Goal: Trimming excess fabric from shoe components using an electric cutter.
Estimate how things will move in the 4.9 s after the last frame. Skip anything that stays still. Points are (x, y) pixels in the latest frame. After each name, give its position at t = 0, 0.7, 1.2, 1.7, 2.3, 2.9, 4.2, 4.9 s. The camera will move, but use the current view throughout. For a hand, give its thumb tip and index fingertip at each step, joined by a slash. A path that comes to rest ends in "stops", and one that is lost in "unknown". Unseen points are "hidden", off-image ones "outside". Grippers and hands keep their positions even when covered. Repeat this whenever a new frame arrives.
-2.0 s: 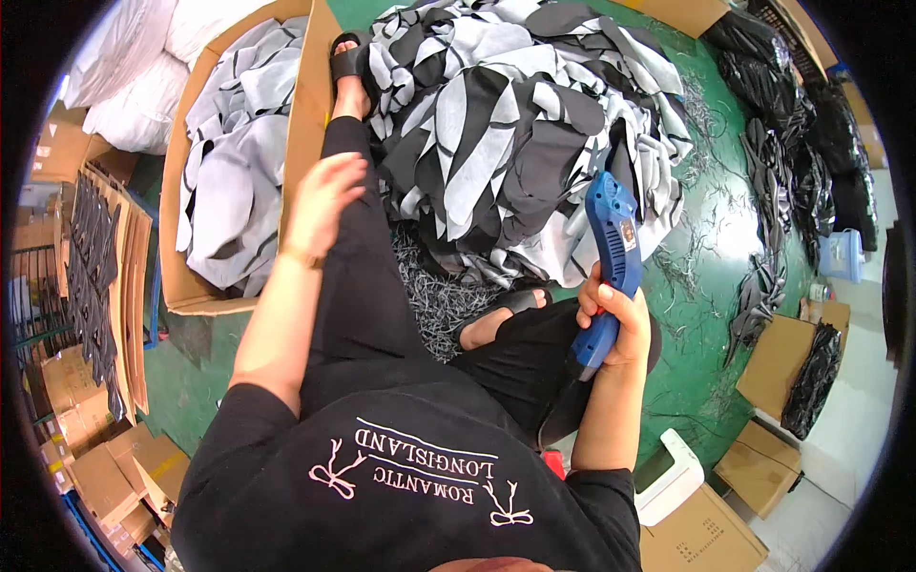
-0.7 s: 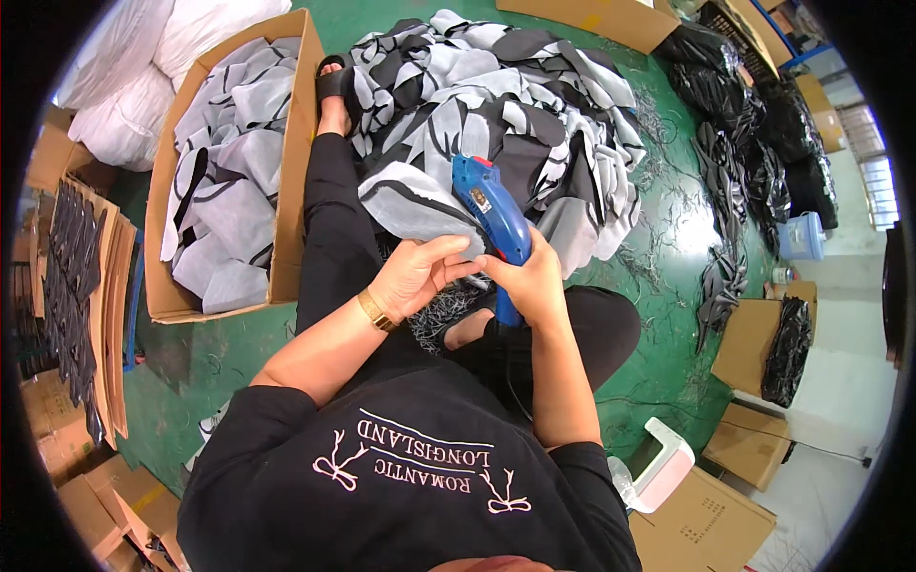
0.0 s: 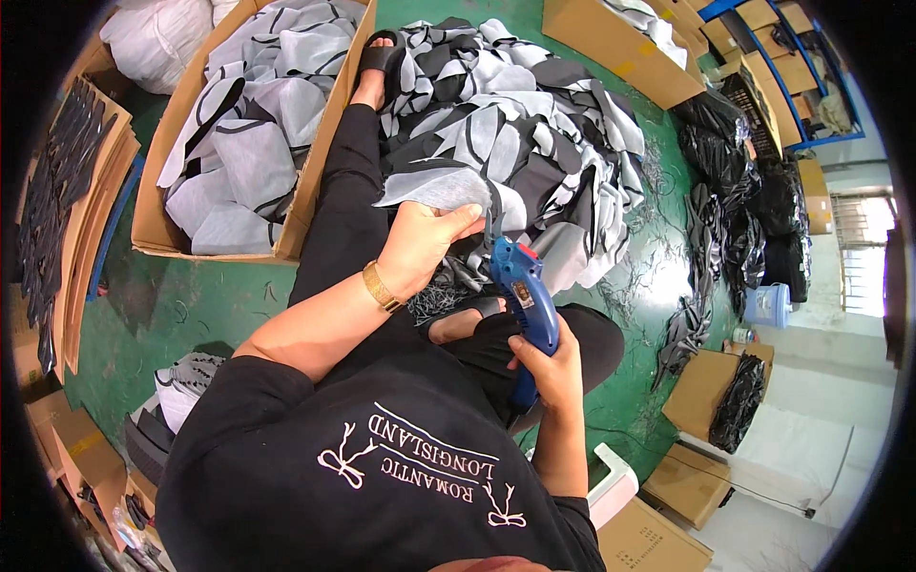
blue electric cutter: (528, 303) (532, 301) (535, 301) (537, 299) (529, 233) (534, 315) (539, 225) (539, 321)
grey and black fabric shoe upper: (447, 190) (448, 193) (453, 200) (447, 204) (477, 238) (461, 202) (487, 250) (465, 251)
left hand: (477, 207)/(479, 193) (481, 213)/(487, 206) (480, 224)/(487, 215) (469, 240)/(478, 229) (493, 245)/(499, 232) (472, 203)/(478, 194) (513, 245)/(521, 227) (506, 210)/(514, 202)
right hand: (512, 337)/(523, 317) (517, 338)/(527, 321) (519, 338)/(528, 317) (523, 338)/(529, 318) (508, 277)/(523, 261) (523, 354)/(528, 331) (517, 270)/(532, 253) (527, 367)/(522, 349)

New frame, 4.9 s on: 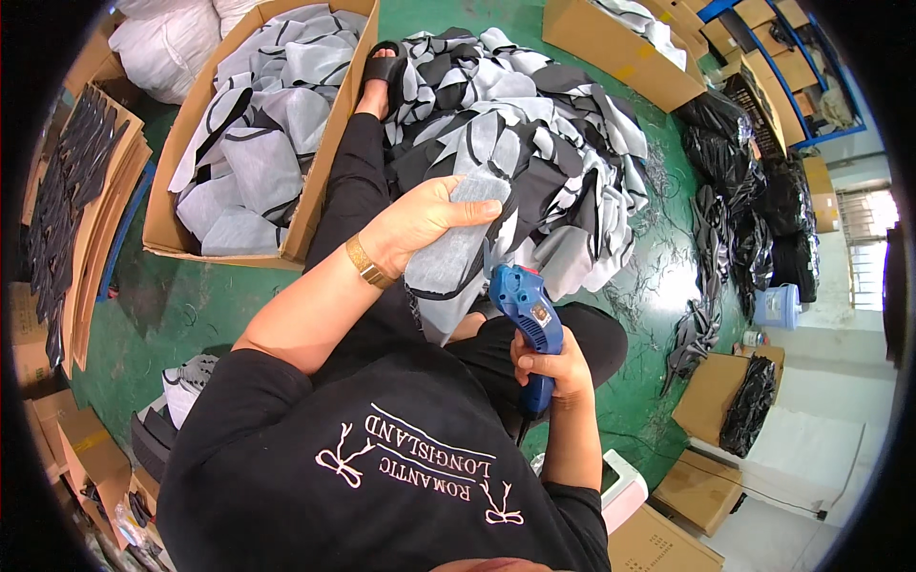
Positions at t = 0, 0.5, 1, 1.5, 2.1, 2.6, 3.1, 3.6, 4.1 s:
blue electric cutter: (535, 317) (542, 300) (539, 325) (539, 314) (569, 299) (558, 317) (562, 319) (561, 297) (522, 248)
grey and black fabric shoe upper: (458, 246) (474, 255) (467, 250) (480, 257) (482, 255) (477, 255) (472, 264) (468, 278) (482, 299)
left hand: (496, 204)/(506, 198) (504, 225)/(509, 213) (495, 220)/(503, 208) (507, 246)/(513, 228) (494, 213)/(504, 213) (488, 229)/(494, 227) (487, 246)/(483, 243) (480, 273)/(477, 264) (473, 218)/(509, 258)
right hand: (524, 363)/(520, 346) (530, 348)/(524, 330) (529, 367)/(524, 354) (530, 359)/(520, 341) (550, 338)/(552, 320) (544, 356)/(552, 330) (551, 358)/(552, 331) (544, 344)/(547, 318) (508, 296)/(527, 267)

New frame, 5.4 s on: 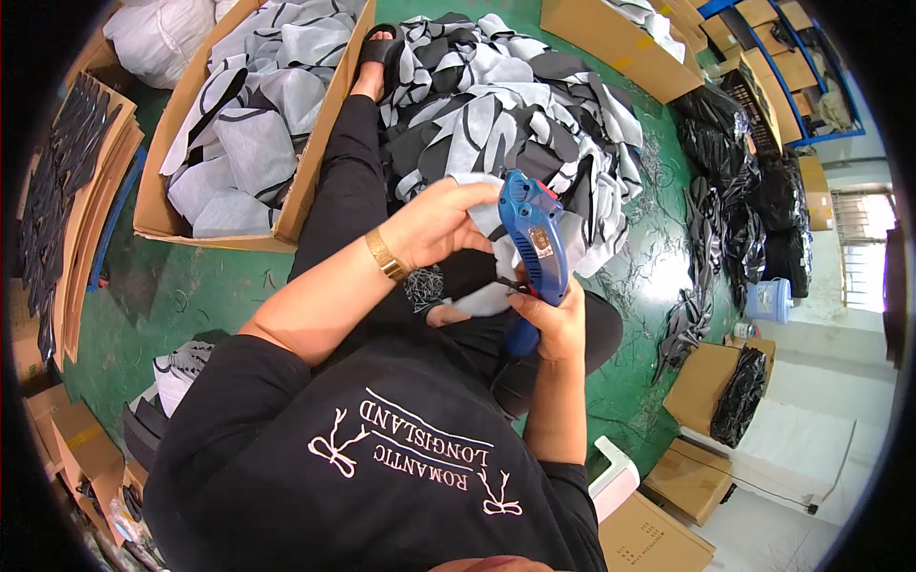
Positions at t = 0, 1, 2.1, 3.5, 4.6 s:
blue electric cutter: (538, 246) (540, 292) (554, 296) (540, 294) (553, 303)
grey and black fabric shoe upper: (491, 236) (477, 185) (477, 180) (467, 177) (477, 203)
left hand: (498, 185)/(518, 194) (482, 164)/(493, 178) (478, 158)/(489, 178) (498, 194)/(500, 177) (491, 223)/(499, 203)
right hand: (514, 300)/(525, 262) (554, 331)/(568, 302) (560, 328)/(578, 306) (521, 332)/(528, 318) (538, 344)/(540, 324)

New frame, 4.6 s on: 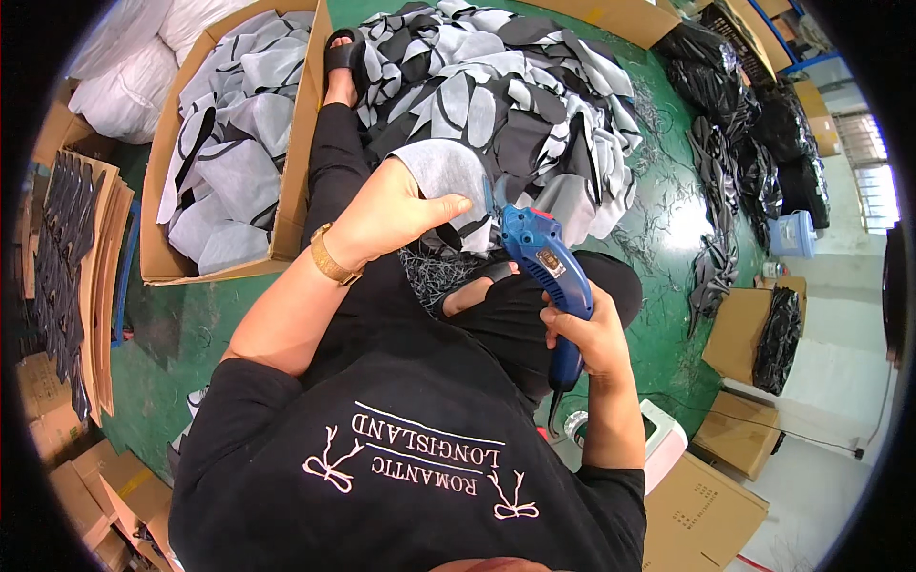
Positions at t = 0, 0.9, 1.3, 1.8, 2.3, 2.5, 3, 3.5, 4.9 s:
blue electric cutter: (555, 272) (512, 187) (551, 275) (544, 287) (538, 275) (555, 248) (520, 190) (548, 267) (587, 192)
grey and black fabric shoe upper: (448, 183) (466, 208) (460, 193) (461, 187) (466, 176) (464, 176) (477, 238) (452, 202) (217, 140)
left hand: (466, 200)/(472, 178) (489, 210)/(498, 183) (471, 184)/(481, 170) (476, 192)/(486, 176) (483, 206)/(495, 187) (484, 208)/(495, 188) (481, 199)/(498, 202) (457, 190)/(468, 188) (182, 183)/(174, 178)
right hand: (546, 318)/(546, 296) (495, 238)/(514, 214) (547, 318)/(539, 305) (539, 331)/(533, 314) (536, 317)/(525, 304) (549, 286)/(540, 273) (503, 239)/(519, 215) (544, 306)/(546, 279) (578, 219)/(568, 210)

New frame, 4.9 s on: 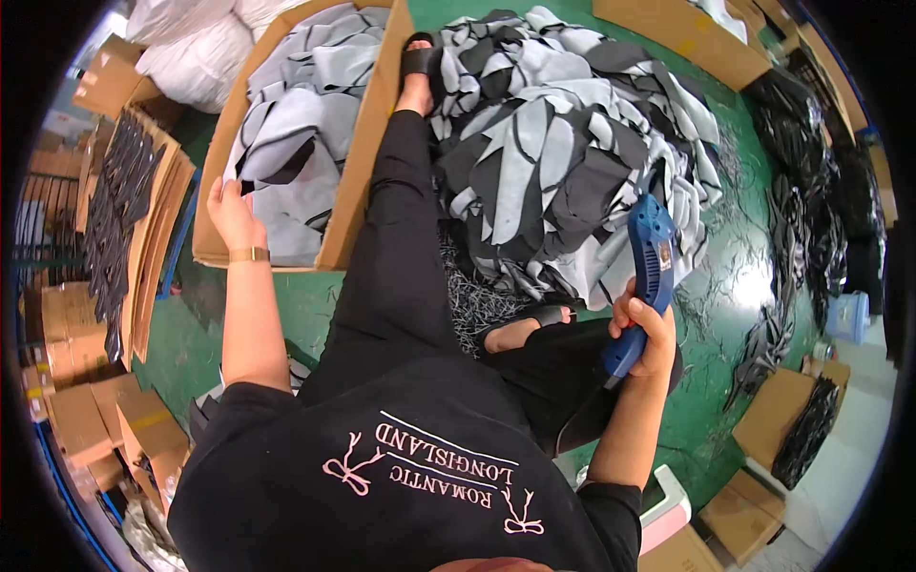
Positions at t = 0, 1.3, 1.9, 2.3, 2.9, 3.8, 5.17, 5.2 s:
blue electric cutter: (651, 272) (614, 244) (585, 324) (587, 324) (601, 331) (619, 308) (626, 283) (626, 276)
grey and black fabric shoe upper: (279, 139) (315, 151) stops
grey and black fabric shoe upper: (515, 164) (568, 199) (496, 188) (483, 196) (494, 214) (493, 237) (515, 275) (519, 279)
left hand: (240, 177)/(232, 170) (575, 227)/(581, 227) (534, 210)/(538, 216) (534, 228)/(537, 234) (529, 252)/(520, 266) (527, 235)/(530, 213) (528, 288)/(545, 251) (528, 293)/(547, 252)
right hand: (634, 302)/(628, 285) (596, 276)/(604, 267) (564, 365)/(579, 342) (563, 367)/(578, 346) (578, 378)/(589, 354) (588, 354)/(599, 332) (588, 339)/(601, 313) (587, 327)/(602, 302)

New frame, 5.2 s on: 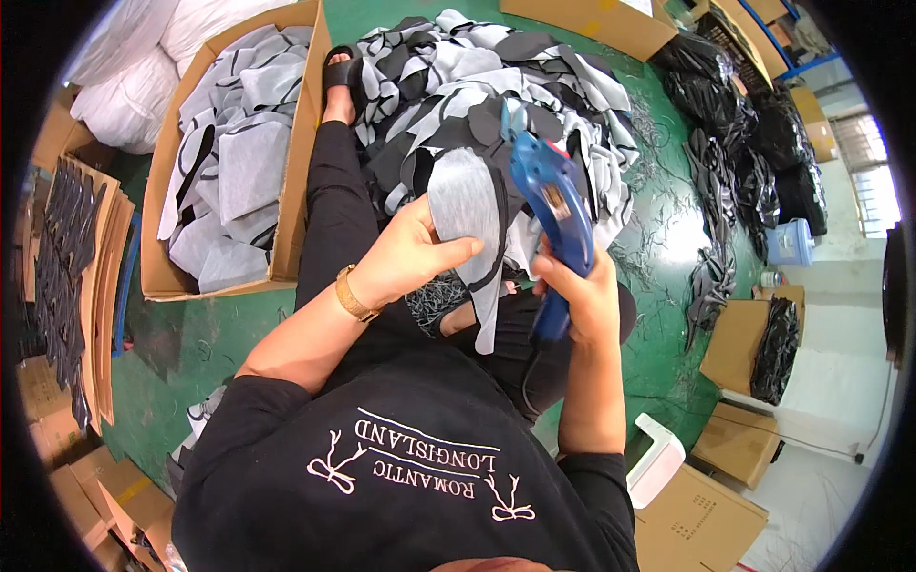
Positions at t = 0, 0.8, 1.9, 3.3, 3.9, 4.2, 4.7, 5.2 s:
blue electric cutter: (558, 214) (547, 277) (570, 244) (556, 272) (562, 223) (519, 220) (551, 220) (560, 245)
grey and black fabric shoe upper: (468, 217) (450, 212) (455, 208) (437, 236) (459, 253) (483, 265) (476, 223) (447, 185)
left hand: (475, 246)/(484, 209) (466, 173)/(477, 155) (454, 155)/(469, 150) (447, 224)/(415, 202) (474, 250)/(443, 234) (471, 209)/(499, 224) (452, 181)/(472, 180) (456, 179)/(460, 171)
right hand: (535, 265)/(542, 243) (543, 322)/(536, 305) (555, 290)/(550, 273) (552, 313)/(552, 283) (540, 271)/(548, 250) (510, 273)/(524, 239) (536, 272)/(549, 249) (545, 287)/(549, 268)

